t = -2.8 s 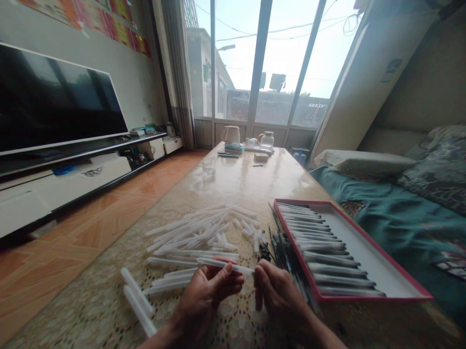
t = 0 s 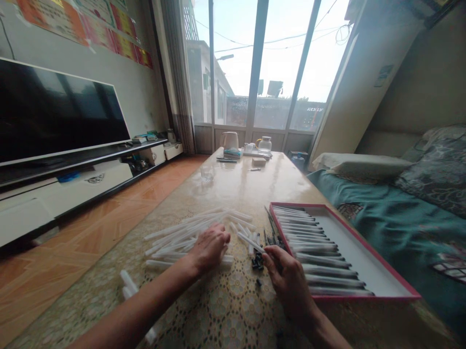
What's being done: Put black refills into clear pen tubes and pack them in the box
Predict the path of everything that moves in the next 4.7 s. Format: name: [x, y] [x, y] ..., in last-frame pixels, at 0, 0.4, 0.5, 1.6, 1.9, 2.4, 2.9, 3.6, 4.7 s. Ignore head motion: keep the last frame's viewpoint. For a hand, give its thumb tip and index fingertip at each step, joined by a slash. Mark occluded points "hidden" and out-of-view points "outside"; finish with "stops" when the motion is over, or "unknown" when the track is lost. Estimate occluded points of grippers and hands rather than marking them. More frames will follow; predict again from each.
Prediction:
clear pen tube: [255, 245] [247, 264] [248, 266] [243, 281] [245, 286] [312, 230] [308, 225] hidden hidden
clear pen tube: [242, 223] [242, 223] [242, 223] [242, 223] [242, 223] [242, 223] [242, 223] [242, 223] [214, 270]
small clear pen cap: hidden [219, 268] [220, 267] [223, 278] [227, 283] hidden hidden hidden hidden
right hand: [265, 254]/[261, 254] [265, 272]/[260, 272] [265, 274]/[260, 275] [249, 285]/[252, 296] [250, 289]/[252, 305] [308, 233]/[303, 227] [309, 229]/[305, 229] [255, 223]/[254, 220] [271, 264]/[271, 267]

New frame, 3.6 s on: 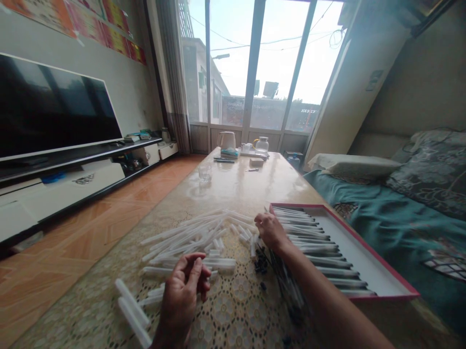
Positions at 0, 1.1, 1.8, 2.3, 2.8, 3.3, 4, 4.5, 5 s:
clear pen tube: [243, 224] [217, 274] [202, 266] [216, 275] [213, 269] [217, 272] [222, 273] [221, 275] [223, 277]
black pen refill: hidden [276, 249] [251, 271] [245, 277] hidden hidden hidden hidden hidden
black pen tip: hidden hidden hidden hidden [264, 274] [256, 263] [252, 272] [250, 274] [254, 278]
left hand: [206, 259]/[203, 257] [225, 276]/[226, 270] [202, 265]/[204, 264] [223, 274]/[225, 272] [216, 272]/[217, 268] [221, 273]/[222, 270] [225, 276]/[227, 272] [224, 276]/[228, 271] [227, 276]/[230, 274]
right hand: [256, 224]/[255, 221] [275, 266]/[274, 269] [265, 277]/[268, 286] [260, 278]/[259, 284] [270, 284]/[268, 284] [259, 270]/[256, 270] [253, 279]/[252, 277] [251, 278]/[252, 277] [255, 275]/[256, 295]

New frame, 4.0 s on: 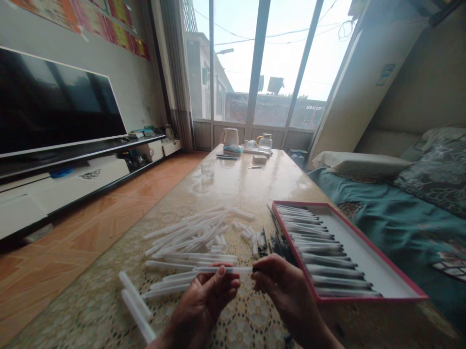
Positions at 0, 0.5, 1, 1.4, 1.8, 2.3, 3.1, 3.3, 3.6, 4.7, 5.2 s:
clear pen tube: [223, 269] [223, 271] [225, 273] [224, 273] [225, 272] [221, 270] [222, 271] [223, 271] [227, 272] [257, 251] [259, 244]
left hand: [226, 272]/[228, 268] [225, 272]/[229, 268] [229, 273]/[232, 271] [229, 273]/[233, 272] [229, 272]/[232, 271] [229, 270]/[231, 269] [230, 271]/[232, 270] [231, 273]/[232, 271] [229, 271]/[231, 269] [217, 247]/[228, 248] [226, 242]/[231, 243]
right hand: [254, 276]/[254, 274] [252, 275]/[253, 274] [257, 272]/[257, 293] [256, 273]/[258, 296] [256, 272]/[258, 293] [254, 273]/[255, 284] [254, 273]/[254, 283] [254, 274]/[256, 289] [259, 267]/[264, 290] [269, 262]/[265, 268] [275, 258]/[267, 255]

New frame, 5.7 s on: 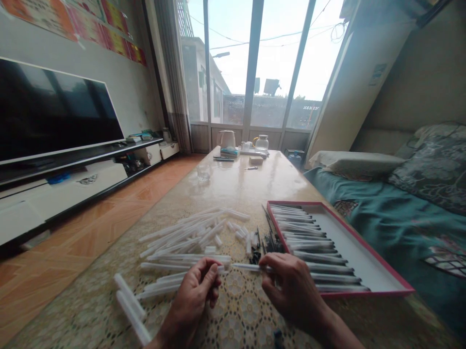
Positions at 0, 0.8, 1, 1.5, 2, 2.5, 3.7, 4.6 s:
clear pen tube: [250, 268] [243, 275] [244, 276] [247, 284] [304, 232] [302, 226] hidden hidden
small clear pen cap: [221, 269] [223, 273] [224, 275] [230, 284] hidden hidden hidden hidden
left hand: [222, 265]/[222, 269] [226, 269]/[225, 272] [227, 273]/[226, 275] [230, 285]/[231, 284] [214, 260]/[211, 247] [211, 258]/[209, 253] [218, 265]/[217, 270] [228, 273]/[230, 264]
right hand: [268, 276]/[262, 275] [252, 279]/[252, 284] [253, 278]/[253, 285] [254, 286]/[256, 298] [304, 238]/[296, 232] [306, 230]/[298, 225] [244, 265]/[242, 269] [255, 270]/[255, 273]

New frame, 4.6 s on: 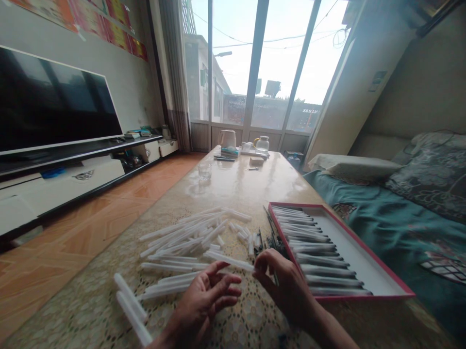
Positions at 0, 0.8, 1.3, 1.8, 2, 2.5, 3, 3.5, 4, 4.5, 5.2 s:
clear pen tube: [230, 261] [212, 266] [197, 258] [197, 257] [200, 258] [215, 257] [211, 265] [217, 267] [219, 268] stops
black pen refill: hidden [270, 255] [258, 246] [241, 264] [241, 265] hidden hidden hidden hidden hidden hidden
black pen tip: hidden hidden hidden hidden hidden hidden [262, 260] [249, 266] [247, 269] stops
left hand: [233, 275]/[233, 265] [223, 267]/[219, 268] [209, 260]/[207, 257] [206, 259]/[204, 257] [211, 261]/[208, 259] [205, 264]/[209, 257] [217, 268]/[218, 266] [222, 266]/[222, 266] [225, 268]/[227, 267] [228, 269]/[230, 268] [229, 268]/[229, 269]
right hand: [259, 271]/[260, 275] [273, 267]/[272, 267] [270, 263]/[271, 269] [265, 275]/[264, 279] [261, 274]/[261, 279] [271, 254]/[268, 260] [269, 262]/[263, 264] [253, 271]/[250, 270] [249, 276]/[248, 274] [249, 270]/[250, 287] [251, 270]/[250, 280]

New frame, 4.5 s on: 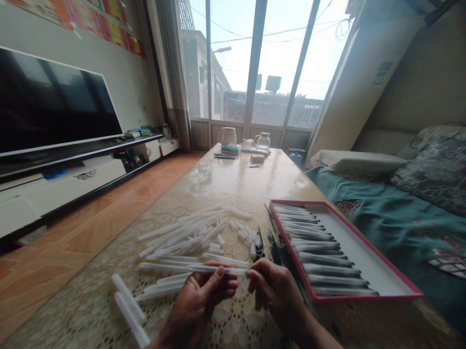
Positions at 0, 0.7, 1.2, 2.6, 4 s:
clear pen tube: [219, 269] [220, 269] [220, 267] [231, 264] [258, 244]
black pen tip: [248, 272] [248, 271] [247, 270] [259, 265] hidden
left hand: [227, 270]/[230, 268] [228, 269]/[228, 269] [225, 266]/[226, 267] [221, 265]/[222, 263] [227, 237]/[226, 246]
right hand: [249, 270]/[251, 287] [251, 270]/[250, 280] [250, 275]/[249, 276] [260, 262]/[262, 287] [270, 255]/[265, 262]

